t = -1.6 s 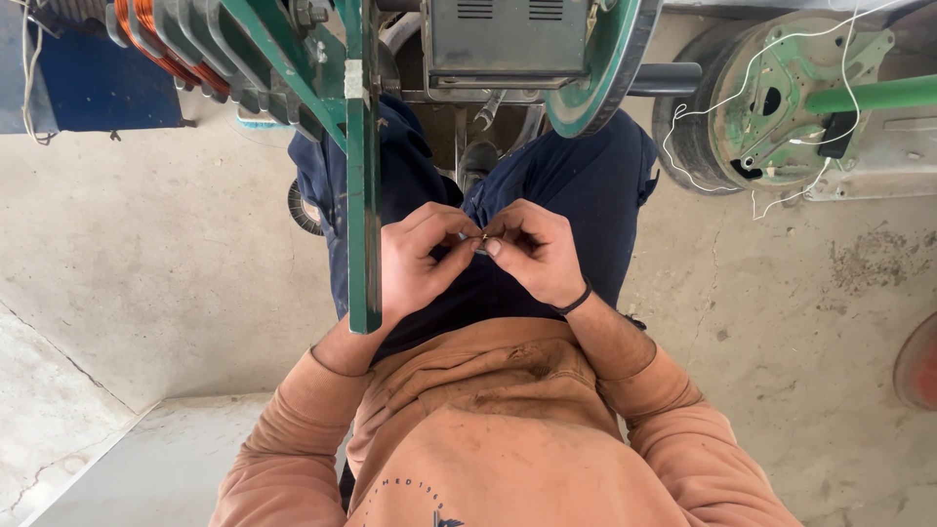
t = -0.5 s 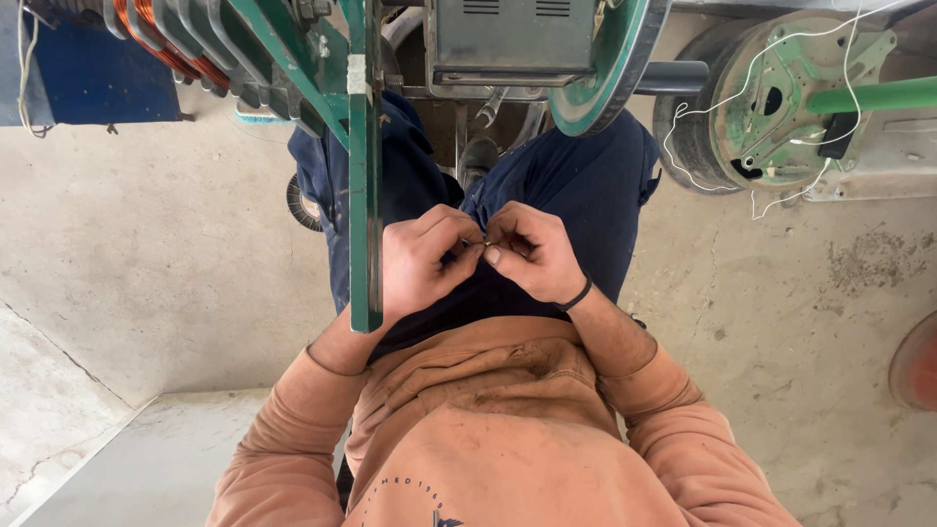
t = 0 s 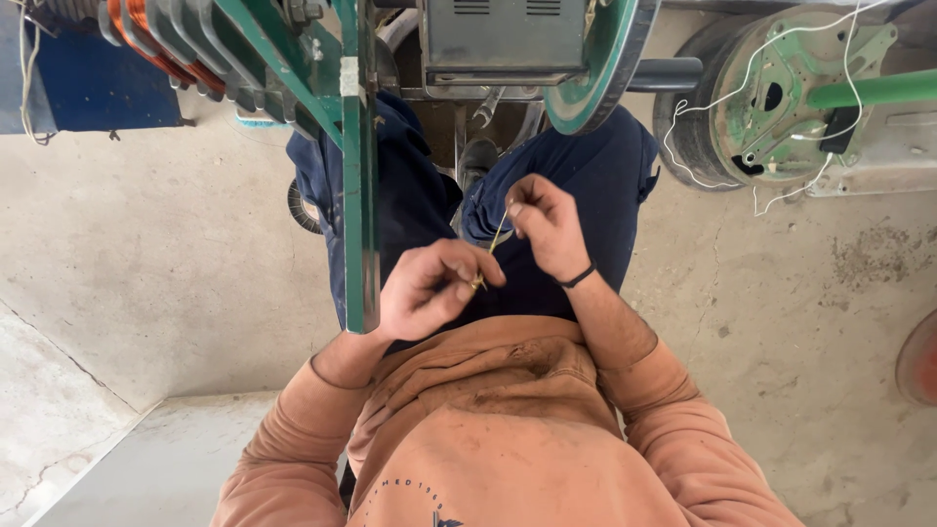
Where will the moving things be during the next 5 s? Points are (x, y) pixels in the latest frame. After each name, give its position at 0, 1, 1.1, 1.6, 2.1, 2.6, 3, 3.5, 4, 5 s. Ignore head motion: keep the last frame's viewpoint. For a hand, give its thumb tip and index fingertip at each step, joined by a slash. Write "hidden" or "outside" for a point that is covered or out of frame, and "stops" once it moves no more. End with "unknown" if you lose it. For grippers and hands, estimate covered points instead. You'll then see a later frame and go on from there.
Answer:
short yellow tie wire: (495, 239) (581, 261) (571, 263) (592, 240) stops
short yellow tie wire: (477, 280) hidden hidden (464, 226) (476, 238) (470, 230) (398, 236) (393, 246) (352, 266) (244, 61)
left hand: (469, 287)/(468, 277) (552, 270)/(550, 251) (520, 267)/(509, 261) (436, 202)/(479, 214) (458, 236)/(492, 237) (379, 207)/(402, 219) (367, 222)/(405, 230) (332, 228)/(354, 239) (251, 270)/(250, 266) (217, 43)/(209, 23)
right hand: (515, 209)/(511, 209) (605, 265)/(613, 261) (627, 268)/(631, 264) (629, 237)/(630, 222) (487, 263)/(496, 248) (521, 232)/(521, 230) (421, 268)/(419, 200) (427, 256)/(425, 252) (378, 271)/(380, 265) (516, 230)/(513, 214)

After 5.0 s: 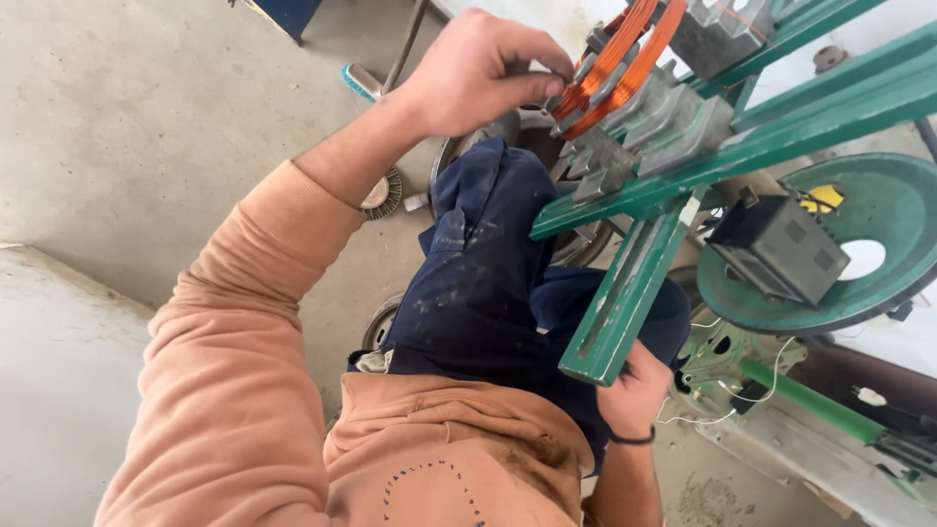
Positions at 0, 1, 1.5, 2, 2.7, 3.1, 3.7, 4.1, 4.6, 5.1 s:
short yellow tie wire: (553, 102) (529, 120) (549, 116) (542, 129) (536, 133) (537, 131) (520, 108) (525, 123) (555, 113) (558, 148)
left hand: (549, 75)/(557, 59) (530, 105)/(543, 111) (527, 93)/(542, 76) (506, 171)/(500, 150) (535, 163)/(538, 142) (529, 156)/(530, 142) (513, 142)/(507, 131) (515, 145)/(516, 130) (529, 74)/(529, 66) (548, 148)/(557, 117)
right hand: (594, 349)/(600, 335) (528, 159)/(526, 133) (551, 139)/(549, 134) (568, 157)/(555, 154) (559, 137)/(552, 106) (544, 135)/(545, 128) (529, 121)/(530, 101) (526, 137)/(543, 136) (583, 168)/(594, 186) (558, 159)/(583, 175)

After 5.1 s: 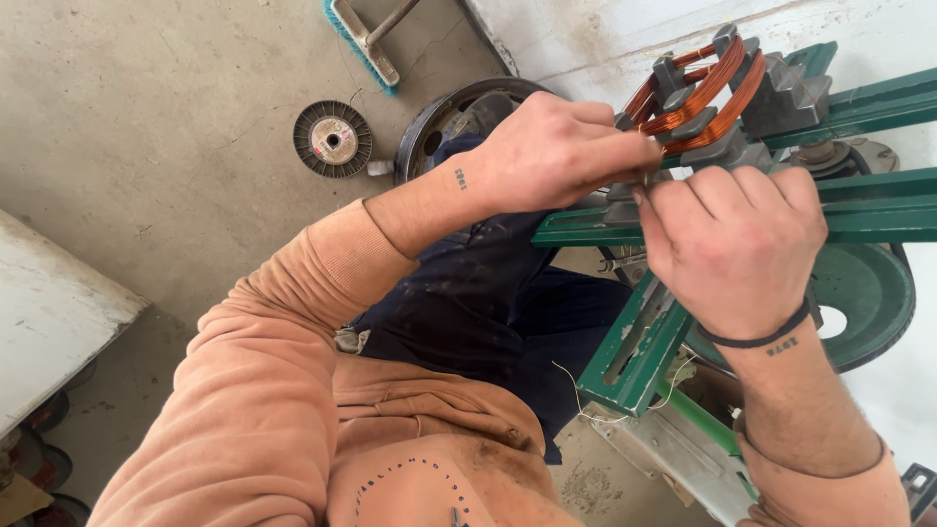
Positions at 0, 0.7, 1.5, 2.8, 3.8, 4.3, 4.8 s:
short yellow tie wire: (570, 376) (570, 376) (570, 376) hidden hidden hidden (672, 183)
short yellow tie wire: (644, 176) (639, 139) (642, 135) (648, 147) (682, 160) (700, 167) (700, 167)
left hand: (623, 170)/(654, 145) (616, 170)/(627, 154) (622, 154)/(627, 137) (613, 103)/(613, 81) (663, 411)/(671, 392) (598, 308)/(596, 302) (649, 161)/(635, 161)
right hand: (643, 187)/(670, 212) (651, 163)/(667, 163) (650, 158)/(664, 164) (662, 209)/(680, 204) (617, 387)/(630, 383) (643, 371)/(651, 373) (618, 351)/(623, 351)

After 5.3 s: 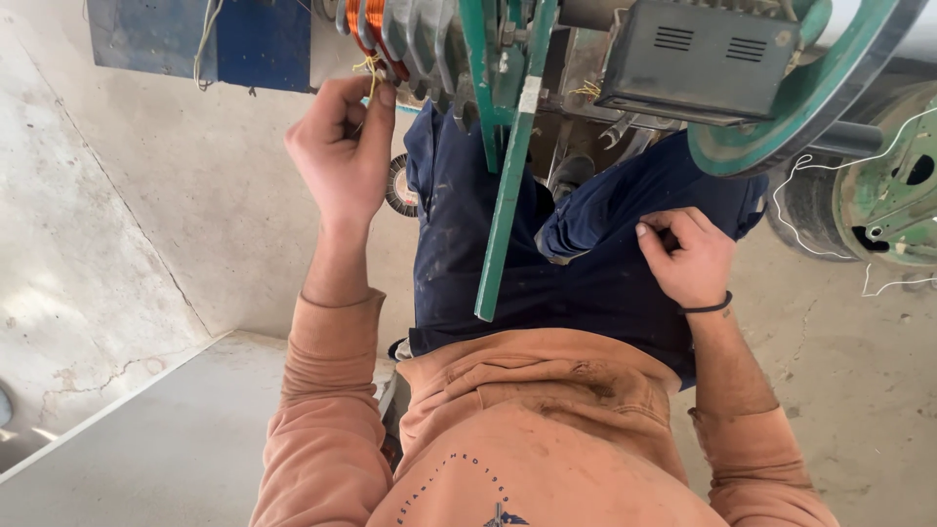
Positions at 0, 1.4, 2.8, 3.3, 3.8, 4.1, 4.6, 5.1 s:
short yellow tie wire: (372, 88) (352, 59) (272, 133) (243, 105) (247, 105) (278, 99) (247, 121) (266, 119)
left hand: (382, 86)/(375, 87) (366, 61)/(360, 34) (396, 83)/(430, 54) (398, 107)/(411, 41) (389, 130)/(371, 105) (410, 126)/(408, 116) (393, 161)/(383, 153) (427, 140)/(418, 112)
right hand: (642, 224)/(648, 220) (640, 221)/(647, 219) (373, 83)/(384, 79) (410, 85)/(411, 87) (417, 90)/(411, 98) (405, 93)/(396, 100) (394, 102)/(384, 101) (376, 135)/(373, 138)

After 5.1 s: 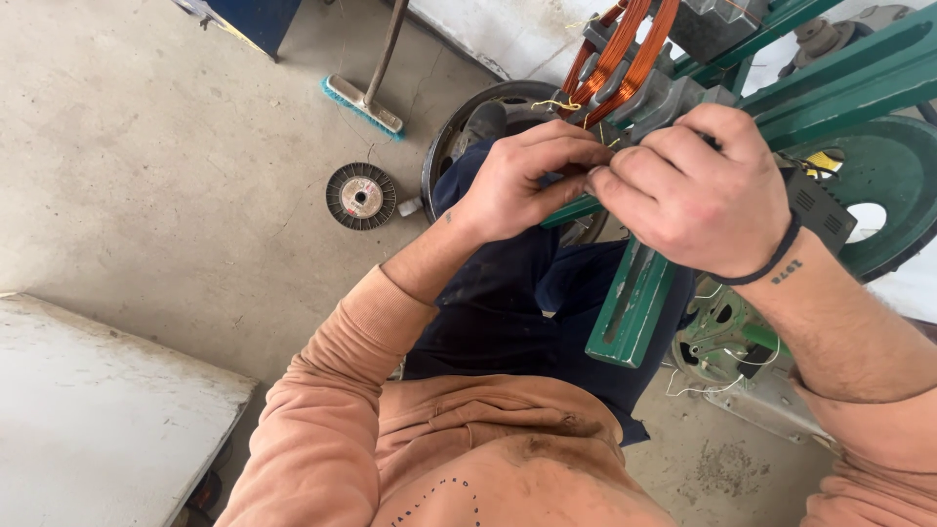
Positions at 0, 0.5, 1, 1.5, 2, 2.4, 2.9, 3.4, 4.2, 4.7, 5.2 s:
left hand: (587, 178)/(602, 155) (579, 171)/(582, 156) (572, 156)/(570, 140) (565, 162)/(570, 153) (555, 159)/(564, 151) (564, 172)/(578, 163) (591, 153)/(582, 113) (578, 159)/(581, 139) (570, 156)/(563, 144) (576, 172)/(574, 168) (566, 165)/(578, 157)
right hand: (614, 171)/(604, 172) (622, 137)/(612, 130) (605, 143)/(623, 138) (599, 137)/(606, 136) (657, 123)/(665, 112) (666, 112)/(680, 109) (612, 163)/(635, 159) (602, 164)/(614, 141) (594, 144)/(611, 152) (600, 139)/(595, 136) (615, 143)/(632, 153)

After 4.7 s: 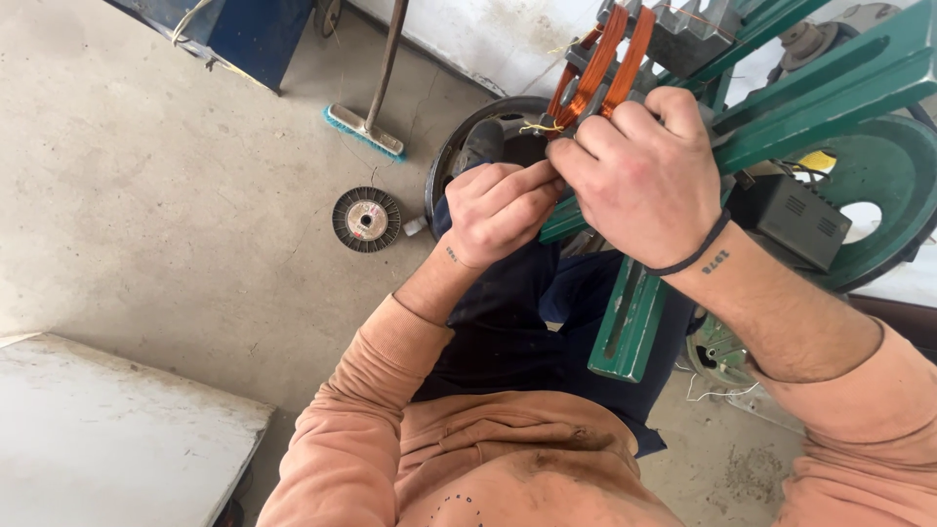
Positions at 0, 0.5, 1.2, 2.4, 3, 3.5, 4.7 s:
short yellow tie wire: (568, 148) (572, 149) (569, 138) (523, 122) (523, 118) (531, 127) hidden
short yellow tie wire: (539, 127) (539, 127) (539, 127) (533, 122) (522, 119) (527, 122) (506, 135)
red and black pliers: hidden hidden hidden hidden (789, 206) (730, 301) (614, 302)
left hand: (557, 188)/(553, 185) (548, 182)/(557, 175) (508, 118)/(491, 73) (531, 147)/(528, 158) (566, 144)/(513, 70) (530, 155)/(528, 149) (526, 136)/(536, 169)
right hand: (575, 156)/(570, 154) (589, 160)/(606, 168) (593, 320)/(595, 297) (720, 167)/(727, 159) (768, 197)/(784, 185) (724, 299)/(725, 282) (615, 324)/(579, 261)

